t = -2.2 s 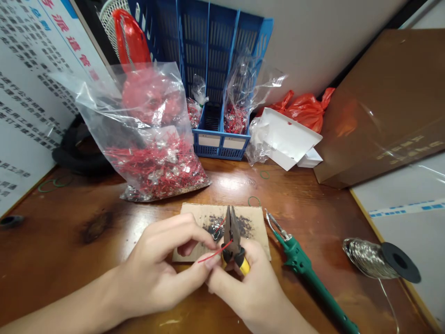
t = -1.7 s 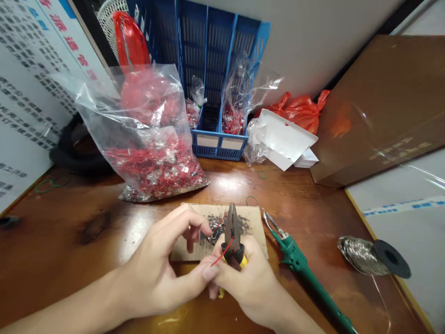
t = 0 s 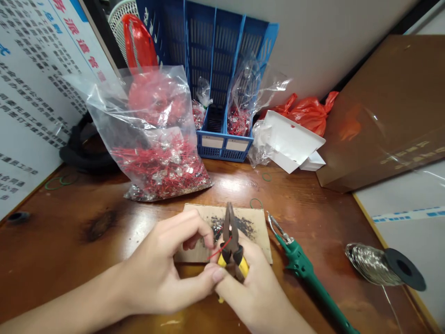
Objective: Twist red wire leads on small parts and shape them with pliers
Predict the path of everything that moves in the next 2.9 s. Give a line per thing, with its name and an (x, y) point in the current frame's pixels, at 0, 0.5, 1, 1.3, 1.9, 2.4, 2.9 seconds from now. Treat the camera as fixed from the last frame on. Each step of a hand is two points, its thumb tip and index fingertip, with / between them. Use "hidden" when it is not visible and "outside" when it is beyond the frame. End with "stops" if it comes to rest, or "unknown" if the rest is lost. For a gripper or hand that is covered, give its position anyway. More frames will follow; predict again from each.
yellow-handled needle-nose pliers: (236, 248) (237, 243) (237, 242) (229, 249) (228, 251) stops
small part with red wire leads: (220, 249) (228, 233) (225, 238) (216, 244) (212, 250) (209, 243) (214, 239)
left hand: (213, 263)/(209, 256) (218, 272)/(219, 284) (219, 273)/(205, 256) (212, 251)/(212, 245) (211, 244)/(215, 252) (208, 241)/(209, 251) (205, 238)/(204, 252)

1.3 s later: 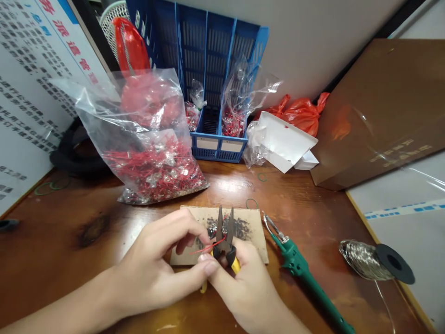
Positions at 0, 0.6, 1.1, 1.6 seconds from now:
left hand: (207, 254)/(207, 247) (206, 247)/(209, 254) (203, 243)/(203, 253) (199, 240)/(198, 254)
right hand: (197, 265)/(196, 258) (196, 269)/(186, 257) (193, 273)/(187, 263) (195, 269)/(193, 267)

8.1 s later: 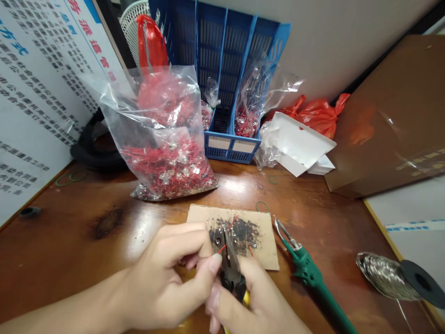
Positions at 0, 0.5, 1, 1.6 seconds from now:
left hand: (211, 253)/(197, 279) (210, 254)/(197, 276) (213, 255)/(201, 279) (211, 241)/(218, 250)
right hand: (197, 306)/(195, 276) (197, 317)/(201, 288) unknown

